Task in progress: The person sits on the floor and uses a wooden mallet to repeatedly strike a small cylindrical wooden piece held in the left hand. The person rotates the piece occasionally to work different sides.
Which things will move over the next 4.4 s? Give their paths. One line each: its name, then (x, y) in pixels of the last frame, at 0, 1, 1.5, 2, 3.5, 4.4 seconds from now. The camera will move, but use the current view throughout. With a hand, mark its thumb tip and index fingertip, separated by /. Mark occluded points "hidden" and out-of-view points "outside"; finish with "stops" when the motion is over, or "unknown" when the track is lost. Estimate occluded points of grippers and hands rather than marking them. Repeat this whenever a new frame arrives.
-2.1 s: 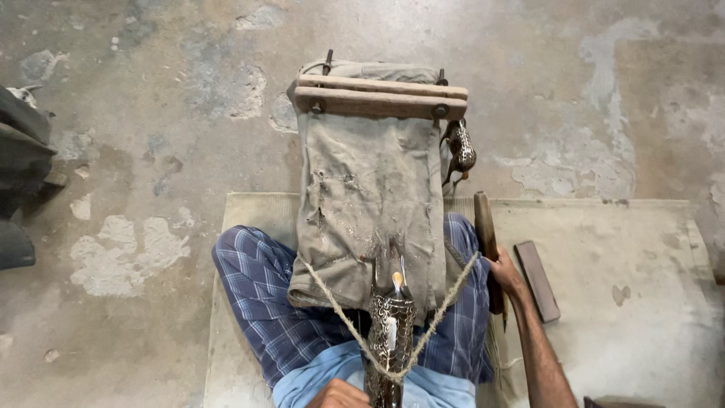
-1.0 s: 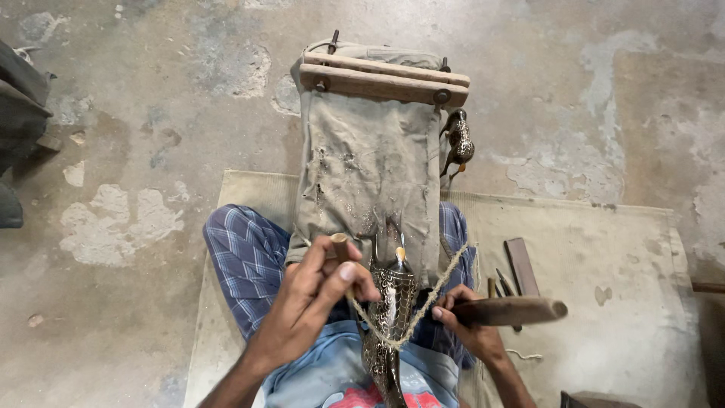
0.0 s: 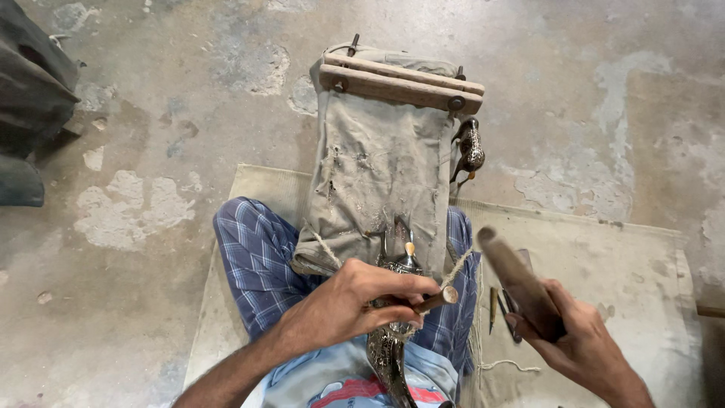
wooden mallet stick: (521, 286) (563, 298) (588, 298) (551, 308) (625, 320) (545, 292)
small cylindrical punch: (433, 301) (439, 304) (440, 305) (438, 308) (449, 310) (443, 297)
left hand: (416, 321)/(437, 286) (418, 323)/(444, 290) (417, 326)/(446, 291) (417, 324)/(447, 291) (420, 321)/(451, 293) (424, 318)/(446, 279)
right hand: (512, 324)/(529, 286) (578, 326)/(590, 274) (586, 329)/(605, 274) (591, 328)/(590, 288) (589, 321)/(593, 298) (595, 323)/(578, 271)

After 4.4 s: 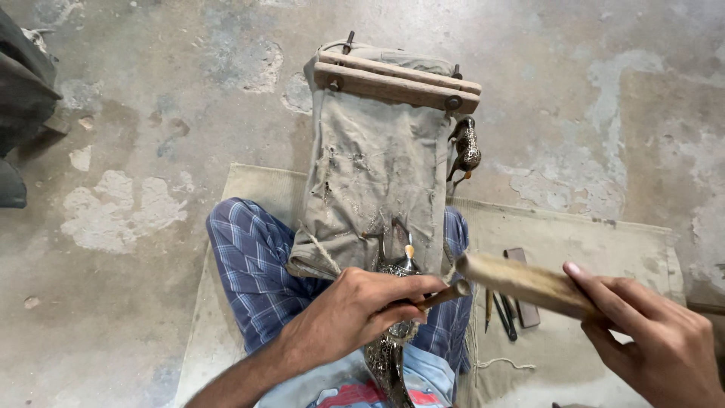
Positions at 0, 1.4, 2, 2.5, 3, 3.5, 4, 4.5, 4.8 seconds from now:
wooden mallet stick: (539, 289) (599, 294) (543, 299) (546, 310) (529, 293) (513, 277) (492, 277) (536, 285) (550, 282)
small cylindrical punch: (439, 297) (441, 299) (437, 302) (443, 300) (436, 295) (430, 284) stops
left hand: (421, 319)/(442, 279) (417, 318)/(447, 283) (417, 320)/(451, 289) (412, 318)/(451, 291) (413, 311)/(442, 281) (410, 303)/(426, 264) (414, 308)/(434, 273) (414, 305)/(436, 266) (413, 305)/(438, 268)
right hand: (587, 319)/(571, 268) (584, 309)/(614, 269) (576, 311)/(582, 279) (580, 313)/(588, 286) (565, 307)/(565, 267) (558, 315)/(562, 270) (536, 323)/(522, 271) (573, 322)/(584, 271) (576, 326)/(587, 271)

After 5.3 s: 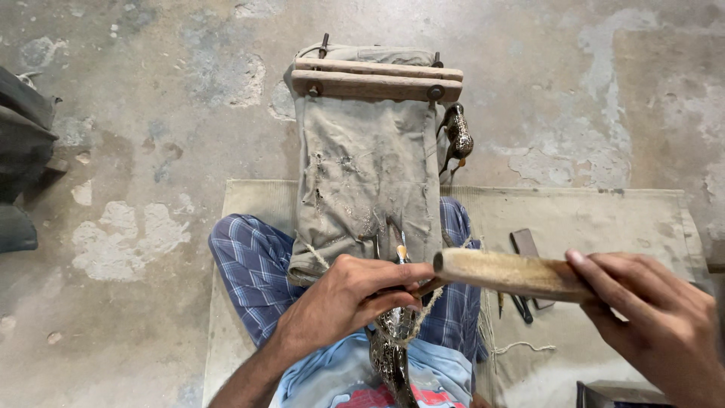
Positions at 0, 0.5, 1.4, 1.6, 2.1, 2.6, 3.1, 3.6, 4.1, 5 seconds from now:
wooden mallet stick: (523, 277) (530, 276) (534, 278) (531, 277) (576, 231) (549, 247) (560, 244) (588, 266) (561, 265) (654, 263)
small cylindrical punch: (428, 287) (432, 285) (435, 284) (435, 284) (428, 264) (428, 280) (435, 283) stops
left hand: (415, 305)/(433, 265) (417, 304)/(440, 269) (413, 298)/(442, 266) (414, 299)/(441, 266) (412, 291)/(424, 246) (412, 300)/(429, 258) (415, 307)/(438, 269) stops
right hand: (583, 302)/(574, 257) (586, 304)/(582, 264) (584, 303)/(584, 263) (582, 302)/(577, 259) (587, 293)/(598, 225) (587, 286)/(579, 226) (586, 284)/(596, 230) (609, 290)/(614, 231) (606, 291)/(600, 237) (612, 286)/(635, 237)

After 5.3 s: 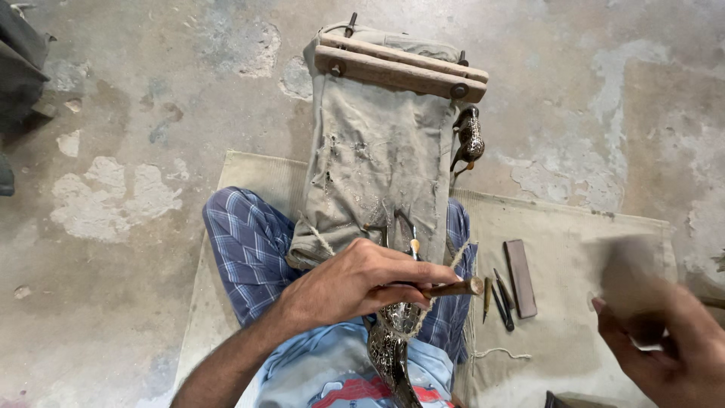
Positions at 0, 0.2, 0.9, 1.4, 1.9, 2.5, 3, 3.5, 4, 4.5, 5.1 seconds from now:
wooden mallet stick: (634, 286) (651, 289) (592, 295) (545, 274) (507, 271) (559, 287) (563, 295) (569, 297) (570, 274) (615, 288) (656, 306)
small cylindrical punch: (450, 289) (451, 288) (452, 287) (447, 273) (452, 282) (450, 281) (452, 284) (456, 288) (455, 279) (460, 285) (463, 286)
left hand: (424, 307)/(457, 277) (426, 306)/(457, 276) (429, 302)/(458, 272) (429, 289)/(455, 260) (426, 303)/(458, 269) (427, 299)/(461, 265) (426, 301)/(461, 271) (428, 304)/(465, 277) (428, 299)/(460, 267) (428, 300)/(466, 268) (427, 297)/(468, 271)
right hand: (602, 316)/(625, 277) (608, 314)/(631, 272) (616, 311)/(632, 264) (603, 310)/(592, 263) (569, 319)/(556, 270) (612, 321)/(613, 271) (622, 319)/(623, 278) (619, 314)/(629, 281) (590, 314)/(603, 256) (611, 319)/(630, 268) (617, 323)/(616, 274)

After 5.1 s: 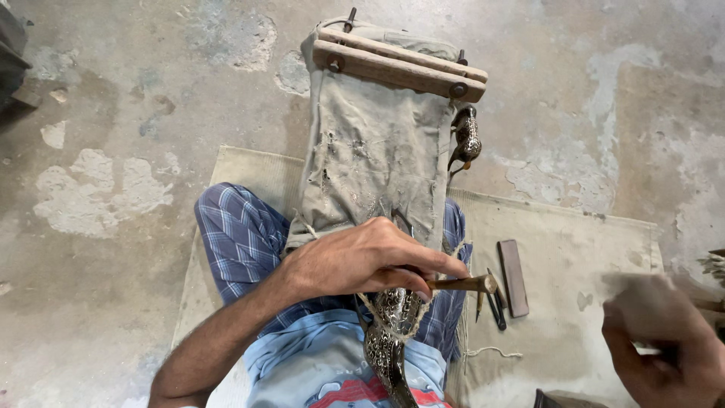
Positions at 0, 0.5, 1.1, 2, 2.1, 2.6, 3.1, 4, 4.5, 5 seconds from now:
wooden mallet stick: (648, 304) (514, 286) (568, 295) (589, 297) (645, 290) (580, 301) (560, 303) (522, 280) (549, 291) (537, 287)
right hand: (608, 320)/(610, 273) (559, 329)/(539, 277) (601, 322)/(611, 285) (604, 313)/(622, 276) (598, 317)/(613, 291) (592, 325)/(604, 285) (594, 318)/(603, 285) (551, 323)/(555, 278) (581, 319)/(594, 283) (574, 322)/(580, 280)

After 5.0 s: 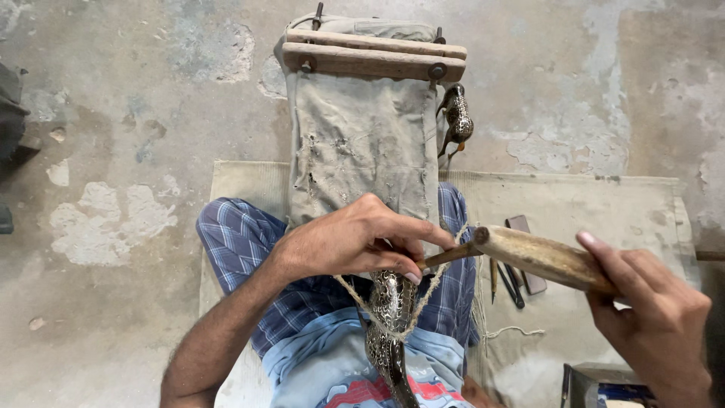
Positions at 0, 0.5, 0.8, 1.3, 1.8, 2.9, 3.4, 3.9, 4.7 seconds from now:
wooden mallet stick: (547, 260) (543, 259) (549, 264) (543, 264) (546, 268) (551, 272) (512, 251) (533, 259) (537, 265)
small cylindrical punch: (450, 255) (448, 256) (450, 257) (446, 257) (449, 257) (436, 245) (436, 271) (431, 268) (433, 266)
left hand: (418, 282)/(457, 241) (419, 283)/(457, 242) (418, 282)/(457, 243) (417, 281)/(458, 241) (418, 279)/(458, 242) (414, 265)/(441, 234) (418, 296)/(441, 255) (415, 296)/(433, 257) (415, 293)/(438, 250)
right hand: (592, 291)/(591, 247) (585, 287)/(584, 245) (595, 280)/(596, 241) (593, 285)/(588, 244) (598, 296)/(591, 241) (557, 302)/(570, 264) (467, 291)/(478, 274) (570, 304)/(576, 243) (588, 303)/(594, 243)

